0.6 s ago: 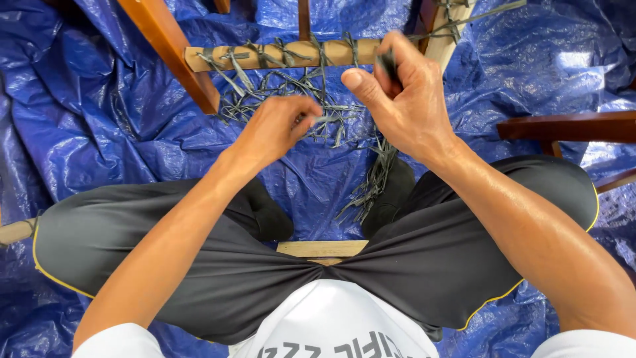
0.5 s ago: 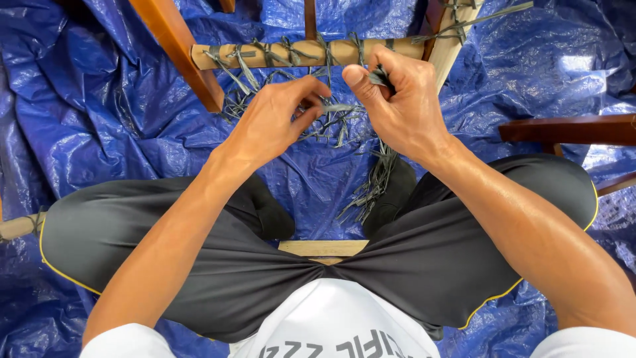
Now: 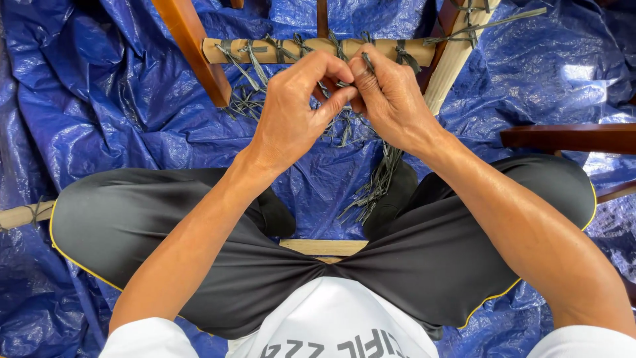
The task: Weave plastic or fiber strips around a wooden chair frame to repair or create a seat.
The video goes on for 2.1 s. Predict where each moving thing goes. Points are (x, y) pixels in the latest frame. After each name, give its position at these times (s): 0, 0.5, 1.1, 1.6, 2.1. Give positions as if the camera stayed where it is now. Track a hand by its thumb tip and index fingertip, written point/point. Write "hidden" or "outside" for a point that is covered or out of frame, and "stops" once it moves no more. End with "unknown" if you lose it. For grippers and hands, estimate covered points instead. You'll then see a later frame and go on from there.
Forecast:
bundle of dark gray plastic strips: (389, 155) (392, 155) (404, 145) (401, 140) (390, 161)
single gray plastic strip: (346, 85) (373, 62) hidden hidden hidden
single gray plastic strip: hidden hidden hidden (307, 111) (355, 107)
left hand: (356, 95)/(348, 78) (343, 68)/(333, 59) (291, 159)/(294, 147) (310, 113)/(303, 106) (344, 144)/(342, 139)
right hand: (356, 61)/(354, 80) (360, 63)/(360, 88) (392, 46)/(391, 85) (385, 42)/(391, 74) (360, 104)/(354, 116)

